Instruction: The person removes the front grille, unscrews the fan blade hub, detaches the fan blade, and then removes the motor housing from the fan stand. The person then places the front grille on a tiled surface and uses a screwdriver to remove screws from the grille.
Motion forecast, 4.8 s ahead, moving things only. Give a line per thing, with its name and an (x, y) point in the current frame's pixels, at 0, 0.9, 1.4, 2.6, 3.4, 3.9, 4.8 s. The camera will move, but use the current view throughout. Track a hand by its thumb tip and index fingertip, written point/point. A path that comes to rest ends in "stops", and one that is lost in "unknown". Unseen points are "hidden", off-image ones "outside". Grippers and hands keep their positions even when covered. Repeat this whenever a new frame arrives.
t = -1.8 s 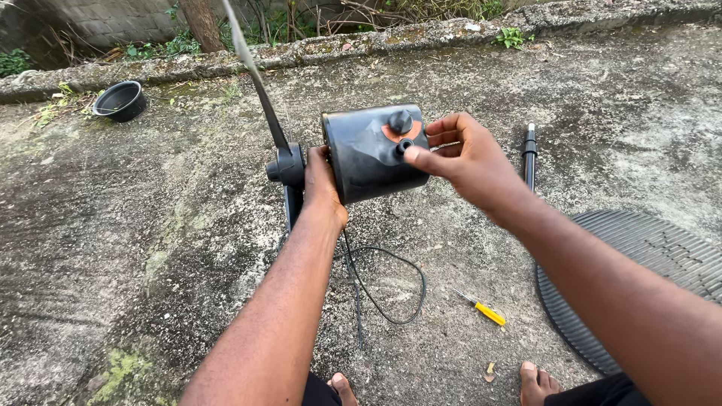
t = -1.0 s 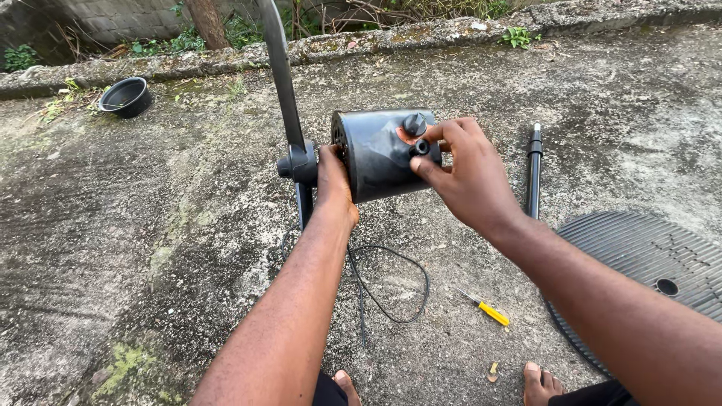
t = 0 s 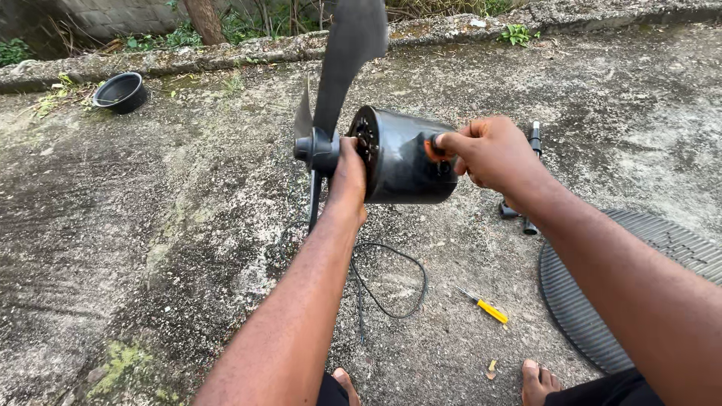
black fan motor with grey blades: (389, 156) (394, 161) (392, 160) (368, 126) (414, 142) (418, 147) (455, 121)
left hand: (348, 138)/(375, 142) (350, 142)/(361, 144) (344, 142)/(369, 147) (334, 115)/(367, 107) (363, 117)/(417, 125) (362, 123)/(414, 136) (392, 165)/(364, 176)
right hand: (442, 142)/(447, 156) (450, 159)/(463, 159) (451, 134)/(462, 145) (447, 162)/(456, 117) (456, 184)/(491, 85) (451, 168)/(492, 95) (523, 104)/(489, 106)

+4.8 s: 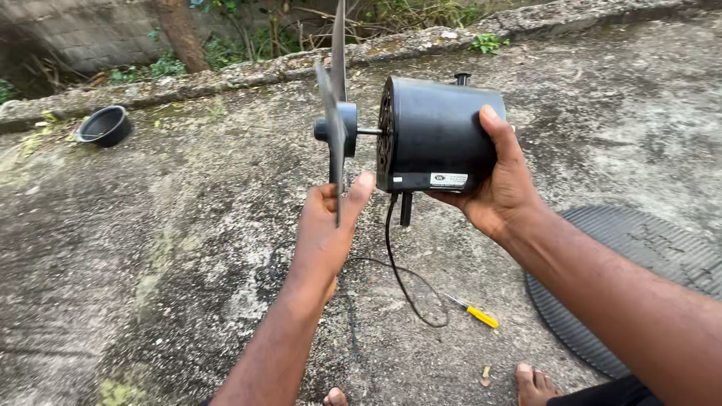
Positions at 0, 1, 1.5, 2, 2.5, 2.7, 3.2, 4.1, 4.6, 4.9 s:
black fan motor with grey blades: (426, 135) (361, 178) (357, 173) (363, 264) (368, 259) (367, 255) (349, 219) (360, 182) (290, 189) (258, 197)
left hand: (369, 182)/(345, 192) (331, 207)/(325, 201) (322, 208)/(322, 208) (351, 300)/(351, 302) (354, 293)/(350, 299) (346, 286)/(326, 291) (316, 233)/(281, 223) (295, 203)/(257, 154) (321, 197)/(246, 144) (289, 191)/(229, 184)
right hand: (485, 117)/(458, 118) (401, 175)/(421, 149) (365, 306)/(375, 301) (379, 371)/(385, 346) (407, 370)/(410, 342) (432, 384)/(418, 343) (443, 356)/(427, 328) (425, 151)/(401, 157) (414, 166)/(402, 170) (356, 224)/(349, 230)

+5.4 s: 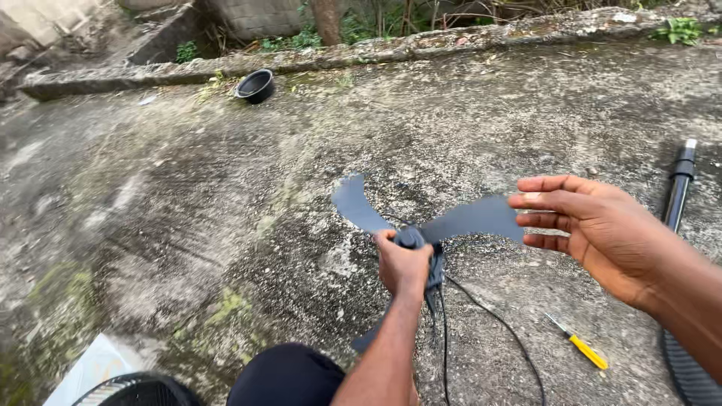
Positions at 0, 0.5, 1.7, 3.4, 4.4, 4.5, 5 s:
black fan motor with grey blades: (415, 248) (440, 274) (257, 390) stops
left hand: (428, 248)/(393, 236) (448, 277)/(425, 261) unknown
right hand: (533, 190)/(517, 189) (541, 185)/(530, 183) (506, 188)/(505, 178) unknown

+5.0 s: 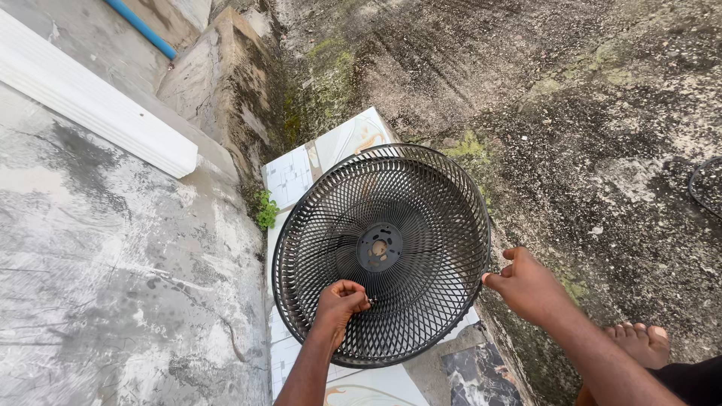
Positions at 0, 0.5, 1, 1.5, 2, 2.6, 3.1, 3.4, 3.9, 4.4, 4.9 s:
black fan grille with grey centre plate: (379, 250) (379, 250) (379, 250) (382, 251) (384, 250) (377, 252) (367, 255) (356, 239) (372, 176) (620, 153) (606, 195)
left hand: (365, 296)/(364, 291) (377, 305)/(373, 300) (353, 299)/(349, 291) (307, 371)/(304, 372) (297, 349)/(303, 359) (298, 336)/(292, 349) (277, 322)/(274, 329) (266, 320)/(263, 321) (300, 258)/(301, 257) (531, 215)/(532, 214) (607, 281)/(593, 271)
right hand: (486, 277)/(510, 258) (485, 278)/(507, 255) (484, 274)/(506, 254) (480, 276)/(498, 259) (471, 279)/(494, 264) (466, 281)/(484, 255) (460, 281)/(478, 267) (456, 273)/(480, 265) (507, 205)/(528, 167) outside outside

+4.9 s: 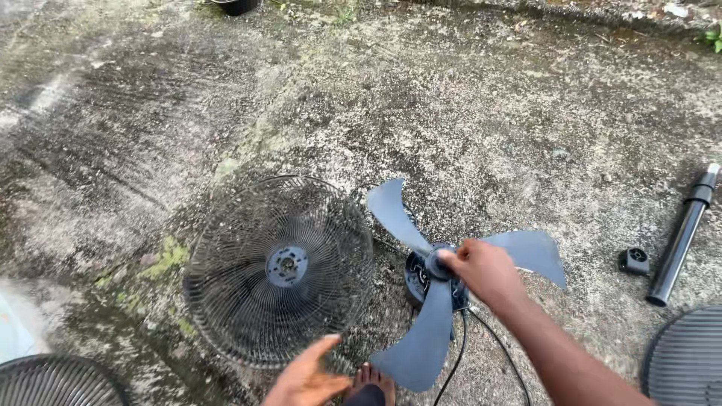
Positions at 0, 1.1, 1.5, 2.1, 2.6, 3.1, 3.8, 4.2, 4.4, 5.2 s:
left hand: (331, 340)/(327, 329) (453, 296)/(429, 270) (443, 275)/(434, 251) (448, 268)/(425, 257) (445, 275)/(428, 249) (438, 277)/(438, 249) (435, 271)/(425, 250) (426, 284)/(436, 248) (425, 286)/(435, 249) (417, 260)/(425, 233)
right hand: (445, 258)/(461, 262) (439, 275)/(439, 257) (434, 291)/(439, 302) (426, 291)/(427, 295) (428, 290)/(426, 289) (426, 291)/(422, 294) (478, 320)/(481, 323) (540, 362)/(561, 355) (496, 303)/(498, 310) (434, 260)/(447, 262)

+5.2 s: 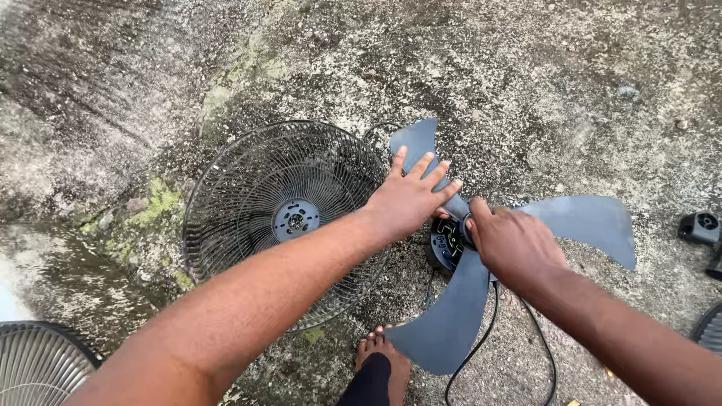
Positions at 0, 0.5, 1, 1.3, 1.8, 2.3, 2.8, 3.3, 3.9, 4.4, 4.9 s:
black fan motor with grey blades: (465, 235) (465, 235) (481, 231) (484, 228) (502, 238) (485, 236) (479, 236) (481, 233) (481, 232) (480, 236) (487, 241)
left hand: (445, 217)/(459, 182) (445, 214)/(460, 179) (460, 211)/(471, 176) (461, 209)/(472, 173) (502, 254)/(489, 216) (492, 223)/(465, 214) (489, 195)/(459, 208) (497, 224)/(464, 207) (495, 217)/(458, 214) (490, 210)/(456, 211) (468, 232)/(485, 221)
right hand: (469, 222)/(485, 224) (477, 231)/(484, 218) (483, 225)/(510, 223) (485, 227)/(518, 225) (532, 232)/(537, 205) (502, 230)/(512, 196) (503, 222)/(515, 186) (506, 235)/(512, 193) stops

